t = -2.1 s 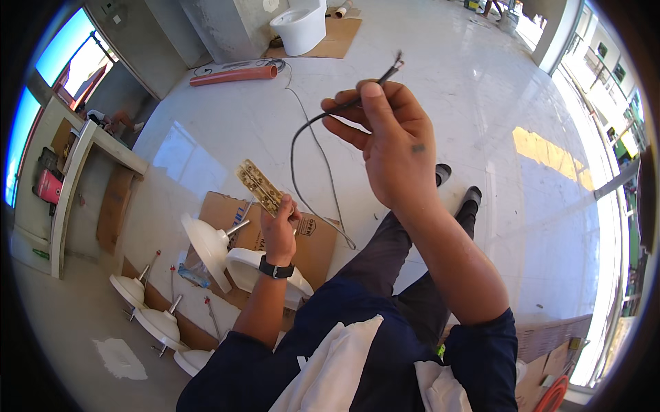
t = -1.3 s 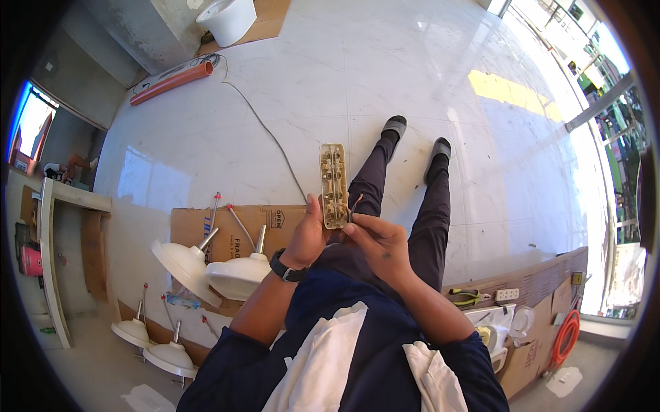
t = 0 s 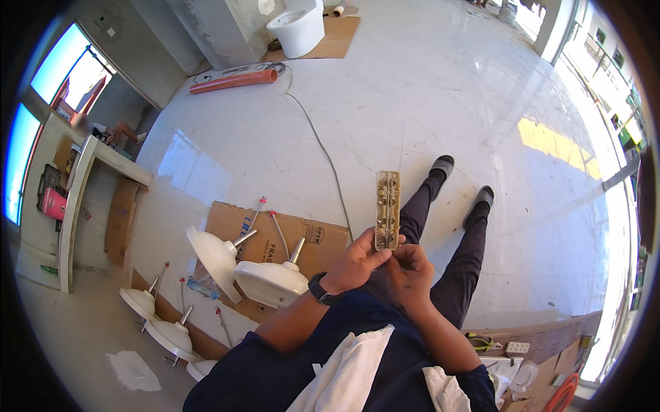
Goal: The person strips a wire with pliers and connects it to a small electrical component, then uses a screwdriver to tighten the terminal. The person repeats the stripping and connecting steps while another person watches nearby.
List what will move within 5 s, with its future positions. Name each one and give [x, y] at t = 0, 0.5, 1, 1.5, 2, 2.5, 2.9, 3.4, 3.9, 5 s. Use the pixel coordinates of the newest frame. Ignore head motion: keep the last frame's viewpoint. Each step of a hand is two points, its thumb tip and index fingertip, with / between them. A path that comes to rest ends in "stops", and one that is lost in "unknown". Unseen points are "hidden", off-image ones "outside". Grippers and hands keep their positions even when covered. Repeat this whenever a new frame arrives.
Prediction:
beige power strip base with brass terminals: [387, 210] [368, 209] [401, 222] [400, 223] [390, 219] [388, 218] [388, 219] [388, 218] [351, 220] [344, 220]
long black two-core electrical cord: [392, 250] [370, 250] [396, 253] [391, 251] [386, 251] [384, 253] [383, 253] [382, 252] [378, 258] [375, 257]
left hand: [387, 251]/[394, 231] [368, 245]/[374, 227] [392, 256]/[398, 235] [389, 257]/[395, 236] [379, 252]/[384, 234] [377, 251]/[382, 235] [376, 252]/[382, 236] [375, 253]/[381, 236] [361, 251]/[366, 228] [370, 241]/[368, 239]
right hand: [388, 256]/[398, 254] [380, 257]/[388, 252] [404, 257]/[402, 239] [399, 259]/[398, 242] [393, 252]/[395, 233] [389, 255]/[390, 235] [387, 253]/[391, 236] [388, 250]/[390, 239] [392, 253]/[394, 249] [380, 243]/[373, 243]

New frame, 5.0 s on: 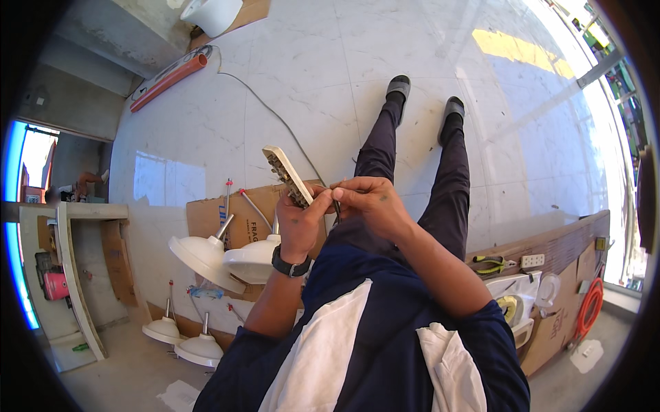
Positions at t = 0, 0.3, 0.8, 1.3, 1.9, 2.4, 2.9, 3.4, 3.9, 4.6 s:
beige power strip base with brass terminals: [288, 177] [282, 179] [254, 195] [249, 188] [262, 190] [235, 193] [220, 176] [235, 185] [287, 147] [344, 165]
long black two-core electrical cord: [336, 207] [330, 207] [314, 204] [314, 197] [324, 201] [296, 205] [295, 135] [294, 202] [346, 187] [384, 183]
left hand: [325, 191]/[323, 189] [318, 190]/[309, 184] [296, 187]/[277, 188] [293, 188]/[276, 186] [306, 198]/[295, 190] [270, 195]/[261, 186] [267, 190]/[260, 182] [269, 192]/[272, 184] [327, 180]/[312, 163] [379, 190]/[379, 187]
right hand: [335, 189]/[330, 191] [328, 187]/[327, 192] [321, 174]/[317, 183] [316, 180]/[314, 186] [348, 198]/[343, 193] [451, 371]/[438, 367] outside [317, 390]/[313, 368] [425, 214]/[430, 191] [391, 165]/[393, 166]

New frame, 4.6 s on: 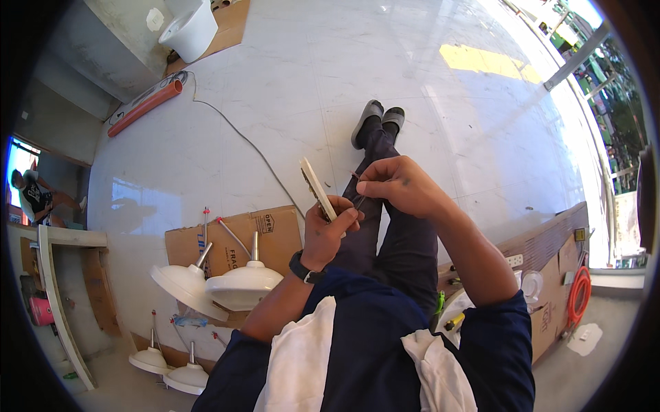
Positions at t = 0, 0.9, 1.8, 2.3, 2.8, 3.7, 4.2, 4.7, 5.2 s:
beige power strip base with brass terminals: [318, 190] [325, 215] [283, 243] [234, 260] [292, 205] [482, 279] [459, 308] stops
long black two-core electrical cord: [356, 204] [360, 207] [325, 281] [284, 286] [325, 223] [299, 214] [352, 218] [340, 216] [347, 218]
green and black handled pliers: [456, 275] [456, 275] [456, 275] [456, 275] [456, 275] [456, 275] [456, 275] [462, 273] [451, 234]
left hand: [352, 211]/[351, 208] [350, 223]/[342, 225] [308, 284]/[298, 272] [272, 299]/[261, 282] [316, 232]/[307, 231] [298, 212]/[316, 200] [348, 223]/[353, 211] [336, 227]/[337, 212] [343, 226]/[345, 219]
right hand: [361, 186]/[363, 187] [376, 174]/[372, 181] [353, 286]/[369, 278] [421, 285]/[437, 284] [410, 221]/[417, 199] [480, 279]/[476, 292] [476, 282]/[481, 291] [469, 260]/[471, 271] [453, 276]/[450, 264]

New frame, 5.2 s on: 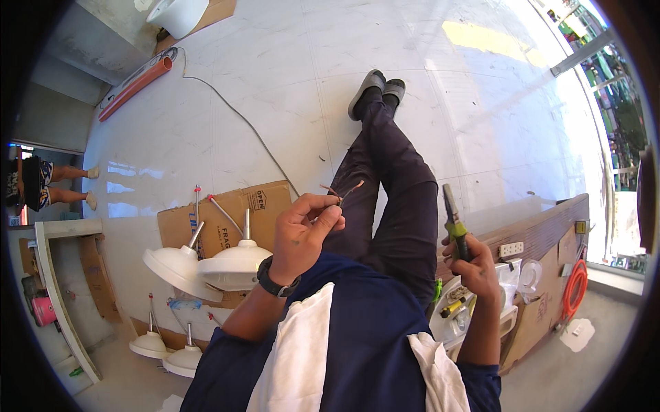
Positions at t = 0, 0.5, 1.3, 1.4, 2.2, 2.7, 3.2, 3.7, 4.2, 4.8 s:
long black two-core electrical cord: [338, 202] [346, 223] [351, 229] [351, 229] [343, 233] [331, 234] [287, 186] [311, 197] [318, 203] [321, 207]
green and black handled pliers: [455, 225] [367, 248] [378, 245] [378, 246] [380, 243] [383, 243] [348, 211] [351, 222] [355, 226] [364, 230]
left hand: [333, 211]/[336, 203] [339, 230]/[340, 223] [345, 239]/[348, 227] [344, 240]/[346, 229] [335, 239]/[336, 231] [325, 240]/[328, 231] [282, 191]/[286, 187] [305, 201]/[308, 198] [311, 208]/[312, 203] [314, 203]/[321, 200]
right hand: [453, 266]/[450, 253] [414, 262]/[412, 246] [417, 266]/[417, 250] [417, 267]/[417, 251] [411, 266]/[416, 251] [412, 251]/[410, 236] [371, 226]/[376, 211] [372, 240]/[377, 223] [375, 243]/[379, 226] [378, 246]/[386, 231]

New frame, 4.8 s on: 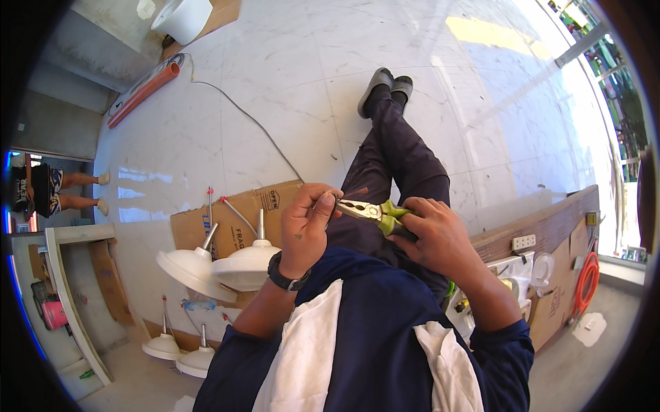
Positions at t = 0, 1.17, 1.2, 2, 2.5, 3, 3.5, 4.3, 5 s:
long black two-core electrical cord: [337, 201] [330, 215] [330, 215] [336, 213] [326, 207] [331, 205] [326, 208] [319, 206] [336, 194]
green and black handled pliers: [383, 215] [377, 230] [376, 230] [382, 233] [361, 242] [374, 229] [369, 237] [360, 237] [381, 220]
left hand: [329, 197]/[337, 194] [320, 209]/[328, 210] [321, 210]/[328, 211] [327, 207]/[334, 208] [313, 203]/[323, 203] [323, 200]/[327, 200] [315, 202]/[322, 204] [295, 202]/[310, 199] [328, 191]/[332, 191]
right hand: [394, 238]/[401, 224] [388, 255]/[398, 242] [388, 255]/[398, 241] [391, 258]/[401, 244] [363, 269]/[370, 255] [381, 255]/[392, 243] [372, 262]/[383, 253] [358, 267]/[370, 263] [384, 249]/[396, 240]

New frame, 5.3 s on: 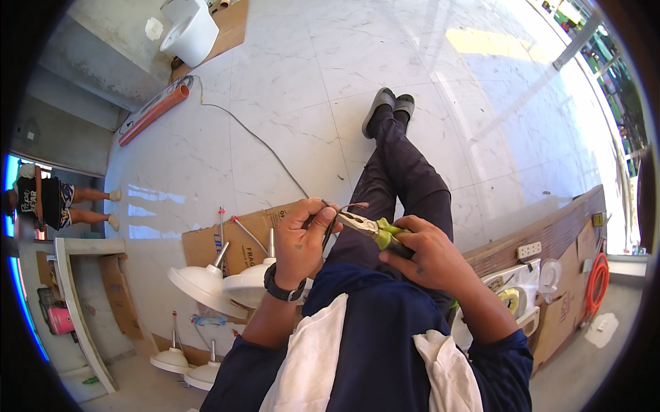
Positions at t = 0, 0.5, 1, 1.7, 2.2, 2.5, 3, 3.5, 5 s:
long black two-core electrical cord: [335, 213] [339, 218] [339, 213] [328, 198] [328, 202] [328, 203] [328, 205] [325, 206] [347, 193]
green and black handled pliers: [379, 232] [384, 235] [380, 234] [355, 227] [356, 226] [357, 228] [361, 230] [361, 232] [420, 245]
left hand: [330, 210]/[331, 212] [333, 214]/[338, 218] [332, 212]/[337, 213] [314, 186]/[326, 190] [307, 187]/[321, 191] [304, 189]/[319, 193] [302, 193]/[314, 194] [295, 196]/[307, 197] [342, 194]/[348, 199]
right hand: [384, 258]/[393, 245] [389, 260]/[399, 247] [384, 259]/[395, 249] [349, 253]/[357, 250] [348, 252]/[357, 250] [350, 254]/[358, 252] [353, 256]/[361, 256] [352, 257]/[360, 255] [424, 265]/[433, 263]

